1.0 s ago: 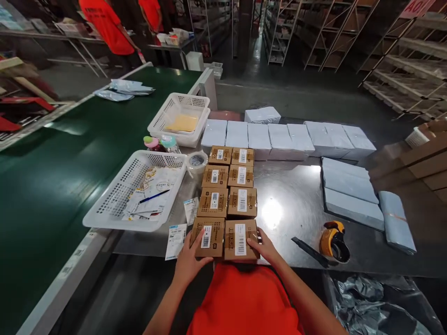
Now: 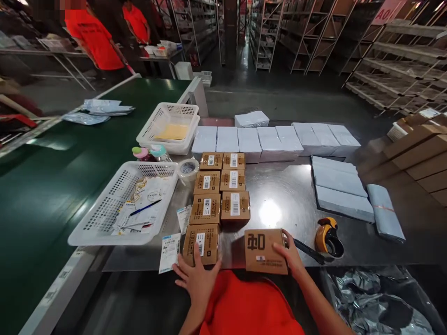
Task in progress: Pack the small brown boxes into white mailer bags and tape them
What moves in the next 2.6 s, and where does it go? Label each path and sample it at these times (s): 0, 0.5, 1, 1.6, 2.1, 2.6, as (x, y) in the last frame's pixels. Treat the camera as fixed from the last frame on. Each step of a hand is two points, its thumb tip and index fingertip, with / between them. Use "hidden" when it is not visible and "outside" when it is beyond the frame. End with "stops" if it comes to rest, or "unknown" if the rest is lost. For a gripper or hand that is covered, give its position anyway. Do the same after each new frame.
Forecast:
small brown cardboard box: (201, 245) (218, 273) (287, 249) (281, 246) (289, 249) (288, 255)
black utility knife: (309, 251) (309, 251) (309, 251) (309, 251) (309, 251) (295, 248)
left hand: (215, 255)/(195, 244) (248, 287)/(247, 261) (308, 275)/(298, 235) (259, 236)/(276, 240) (268, 238)/(279, 240) (274, 235)/(258, 216)
right hand: (273, 245)/(279, 231) (288, 239)/(289, 228) (302, 253)/(291, 232) unknown

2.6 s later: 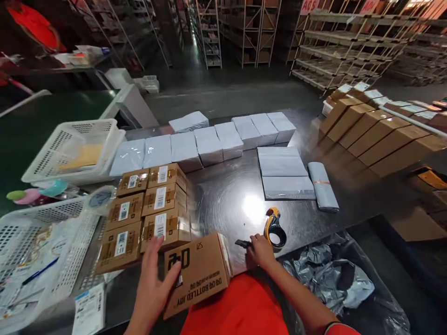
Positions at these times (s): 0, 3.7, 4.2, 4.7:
white plastic mailer bag: (283, 166) hidden hidden (242, 157)

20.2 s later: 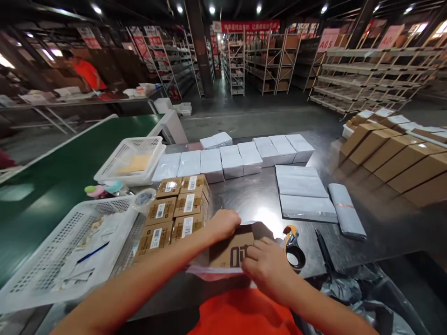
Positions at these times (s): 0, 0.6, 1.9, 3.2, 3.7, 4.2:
white plastic mailer bag: (223, 271) (227, 275) (230, 262) (233, 258) (207, 251) (200, 250)
left hand: (234, 223)/(235, 228) (234, 254)/(239, 257) (199, 255)/(208, 260) (193, 253)/(200, 256) (193, 246)/(194, 254) unknown
right hand: (242, 260)/(247, 265) (246, 262)/(247, 262) (247, 244)/(251, 252) (238, 223)/(240, 224) (185, 248)/(189, 243) (193, 240)/(195, 241)

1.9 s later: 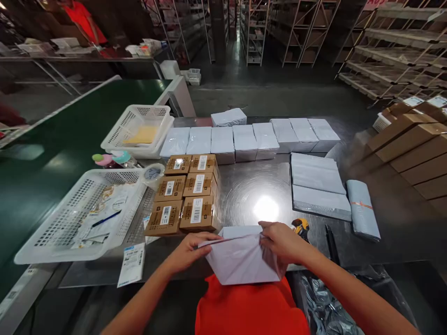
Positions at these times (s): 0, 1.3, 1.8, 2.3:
white plastic mailer bag: (244, 256) (248, 252) (221, 242) (213, 239)
left hand: (214, 246)/(220, 250) (206, 242)/(212, 242) (206, 236)/(206, 240) unknown
right hand: (262, 239)/(265, 247) (255, 218)/(257, 218) (197, 235)/(202, 230) (206, 227)/(208, 229)

